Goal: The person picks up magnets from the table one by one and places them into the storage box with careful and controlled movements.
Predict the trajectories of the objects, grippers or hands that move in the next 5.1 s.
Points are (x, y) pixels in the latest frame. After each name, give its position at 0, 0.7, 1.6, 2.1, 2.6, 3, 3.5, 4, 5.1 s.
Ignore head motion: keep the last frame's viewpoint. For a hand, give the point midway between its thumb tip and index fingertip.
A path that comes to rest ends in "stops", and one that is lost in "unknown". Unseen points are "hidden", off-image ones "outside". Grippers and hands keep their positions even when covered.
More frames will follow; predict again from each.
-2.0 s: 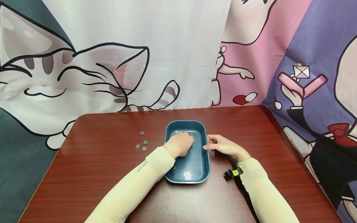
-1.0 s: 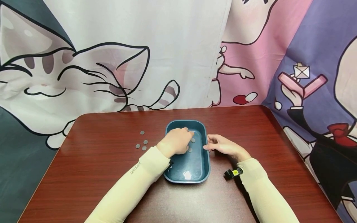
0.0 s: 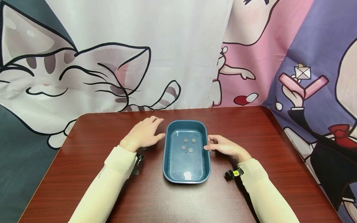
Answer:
left hand: (163, 127) (147, 131) (143, 132) (142, 134) (150, 133) (157, 130) (175, 129) (189, 133) (194, 138)

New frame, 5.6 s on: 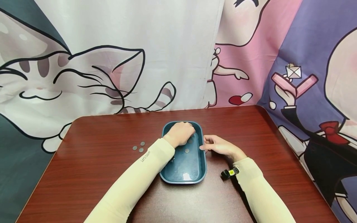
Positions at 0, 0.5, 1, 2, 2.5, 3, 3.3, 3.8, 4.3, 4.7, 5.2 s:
left hand: (189, 139) (189, 136) (189, 132) (153, 144) (140, 164) (133, 175) (132, 174) (132, 175) (135, 166) (149, 156) (169, 144)

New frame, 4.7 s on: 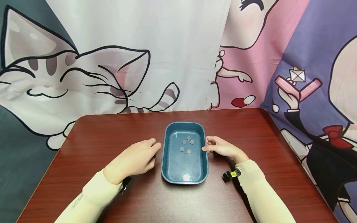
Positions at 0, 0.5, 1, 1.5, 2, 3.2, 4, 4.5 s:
left hand: (153, 155) (173, 144) (188, 140) (190, 135) (185, 140) (184, 143) (186, 134) (178, 131)

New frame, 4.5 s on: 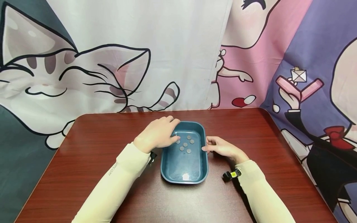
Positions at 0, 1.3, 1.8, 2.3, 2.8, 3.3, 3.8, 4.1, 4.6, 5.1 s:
left hand: (179, 131) (138, 147) (136, 148) (130, 151) (133, 152) (140, 147) (159, 139) (174, 137) (190, 137) (187, 137)

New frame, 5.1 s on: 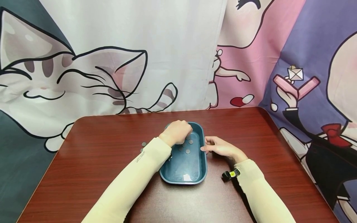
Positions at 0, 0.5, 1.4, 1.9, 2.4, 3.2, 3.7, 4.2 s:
left hand: (186, 138) (186, 138) (186, 139) (187, 136) (175, 132) (149, 149) (143, 154) (140, 156)

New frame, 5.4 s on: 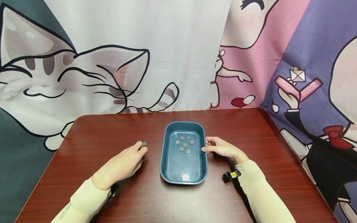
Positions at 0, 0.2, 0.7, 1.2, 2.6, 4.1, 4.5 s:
left hand: (141, 158) (146, 156) (170, 148) (189, 152) (187, 160) (166, 143) (155, 141)

